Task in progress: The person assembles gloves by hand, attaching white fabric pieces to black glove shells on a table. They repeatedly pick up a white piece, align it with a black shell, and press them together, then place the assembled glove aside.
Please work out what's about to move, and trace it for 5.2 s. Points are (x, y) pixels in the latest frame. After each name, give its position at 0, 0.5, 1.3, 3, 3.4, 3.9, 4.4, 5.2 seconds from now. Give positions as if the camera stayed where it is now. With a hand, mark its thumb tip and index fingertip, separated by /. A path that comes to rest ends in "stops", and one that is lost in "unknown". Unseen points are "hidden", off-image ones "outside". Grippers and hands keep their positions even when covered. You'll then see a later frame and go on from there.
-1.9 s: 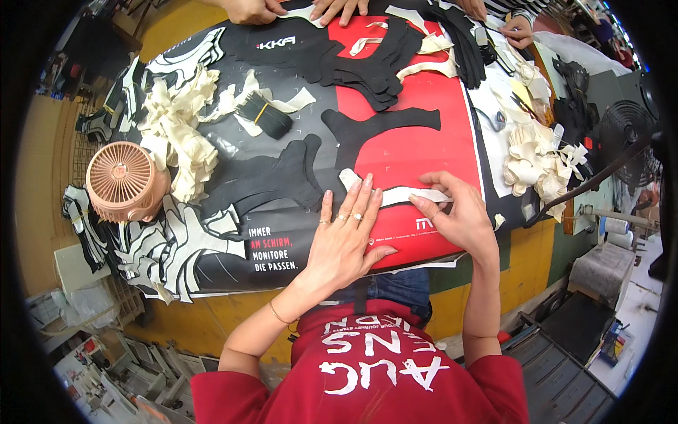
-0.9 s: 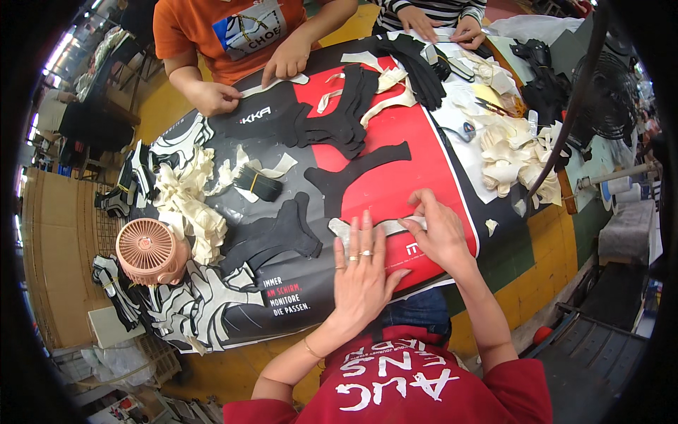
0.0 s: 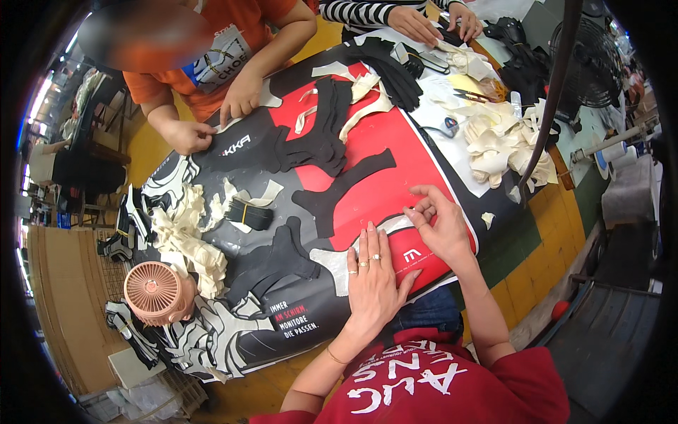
white Y-shaped fabric piece: (343, 261) (343, 262) (349, 253) (366, 224) (380, 220) (389, 216) (389, 219) (219, 327)
black Y-shaped glove shell: (388, 219) (388, 220) (352, 255) (370, 227) (386, 221) (392, 219) (393, 221) (222, 329)
left hand: (416, 272)/(380, 234) (416, 273)/(380, 234) (420, 263)/(396, 223) (480, 291)/(477, 252) (399, 267)/(371, 237) (389, 259)/(357, 233) (377, 251)/(349, 238) (218, 362)/(200, 355)
right hand: (409, 212)/(415, 191) (407, 213)/(420, 191) (416, 216)/(419, 205) (405, 146)/(404, 139) (420, 182)/(396, 188) (547, 358)/(497, 389) (434, 312)/(429, 304) (402, 303)/(403, 300)

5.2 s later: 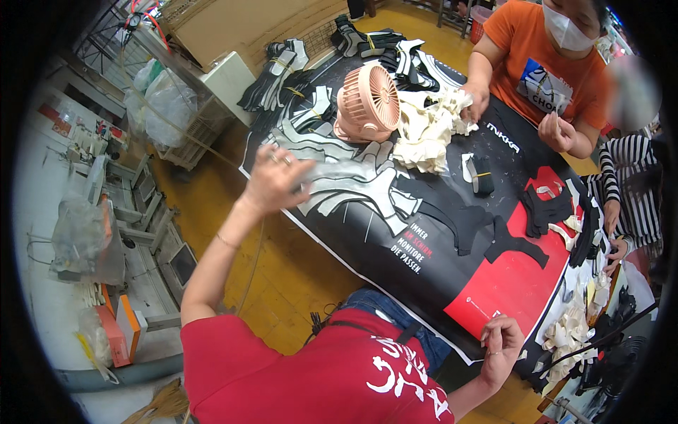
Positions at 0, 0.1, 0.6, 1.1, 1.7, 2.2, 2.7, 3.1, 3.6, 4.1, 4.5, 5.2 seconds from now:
white Y-shaped fabric piece: (331, 170) (312, 150) hidden hidden hidden hidden hidden hidden hidden hidden hidden hidden
black Y-shaped glove shell: (331, 174) (312, 154) hidden hidden hidden hidden hidden hidden hidden hidden hidden hidden
black Y-shaped glove shell: (512, 244) (512, 244) (512, 244) (507, 242) (500, 271) stops
white Y-shaped fabric piece: hidden hidden hidden hidden hidden hidden (570, 330) (578, 336) (538, 423) (487, 319) (480, 323) (483, 331)
left hand: (310, 184)/(317, 162) (296, 164)/(298, 140) (312, 143)/(323, 114) (330, 155)/(325, 115) (465, 291)/(484, 261) (460, 282)/(478, 262) (526, 352)/(550, 344) (528, 348)/(554, 339) (536, 342)/(561, 339) (482, 323)/(495, 302) (478, 316)/(480, 309) (467, 339)/(478, 332)
right hand: (491, 327)/(487, 327) (487, 320)/(483, 320) (480, 325)/(478, 320) (496, 253)/(510, 239) (546, 352)/(547, 349) (556, 345)/(562, 338) (564, 342)/(564, 338) (570, 351)/(574, 344) (548, 416)/(552, 407) (497, 332)/(488, 330) (490, 325)/(481, 323) (500, 316)/(485, 324)

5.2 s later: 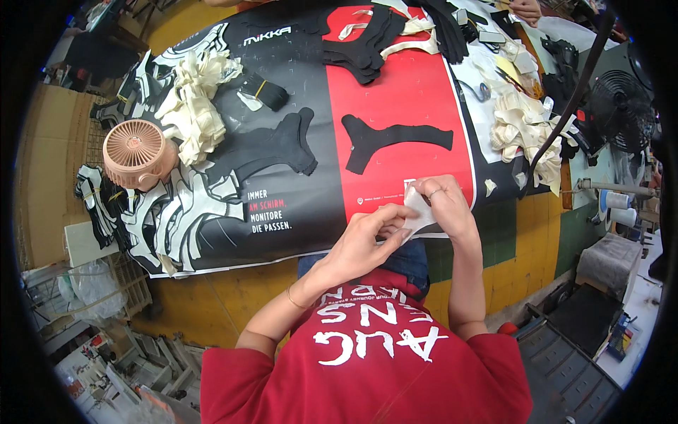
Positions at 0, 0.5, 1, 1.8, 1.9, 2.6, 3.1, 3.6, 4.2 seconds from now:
white Y-shaped fabric piece: (416, 210) (406, 206) (398, 159) (388, 153) (387, 153) (381, 151) (376, 150) stops
left hand: (405, 234)/(409, 216) (400, 225)/(394, 174) (360, 197)/(360, 178) (365, 203)/(363, 180) (365, 203)/(363, 180) (364, 204)/(364, 178) (364, 202)/(361, 174) stops
right hand: (419, 181)/(414, 200) (403, 189)/(399, 188) (397, 139)/(400, 134) (378, 158)/(377, 149) (378, 158)/(376, 149) (372, 153)/(372, 148) (370, 152)/(376, 146) (371, 152)/(377, 145) (382, 142)/(386, 138)

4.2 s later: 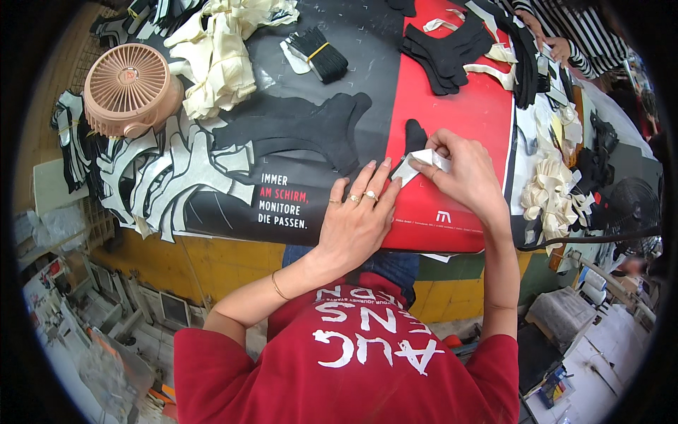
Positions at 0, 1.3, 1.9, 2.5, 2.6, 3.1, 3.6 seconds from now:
black Y-shaped glove shell: (415, 143) (415, 143) (424, 162) (417, 168) stops
white Y-shaped fabric piece: (418, 162) (414, 153) (419, 168) (425, 166) (426, 166) (428, 166) (433, 164)
left hand: (386, 210)/(395, 180) (401, 165)/(406, 124) (393, 181)/(402, 136) (411, 210)/(421, 160) (411, 212)/(418, 160) (420, 230)/(419, 169) (429, 225)/(432, 174)
right hand: (428, 159)/(431, 155) (422, 151)/(433, 149) (443, 169)/(458, 170) (437, 164)/(452, 164) (443, 164)/(466, 165) (470, 171)/(483, 159) (476, 177)/(495, 162)

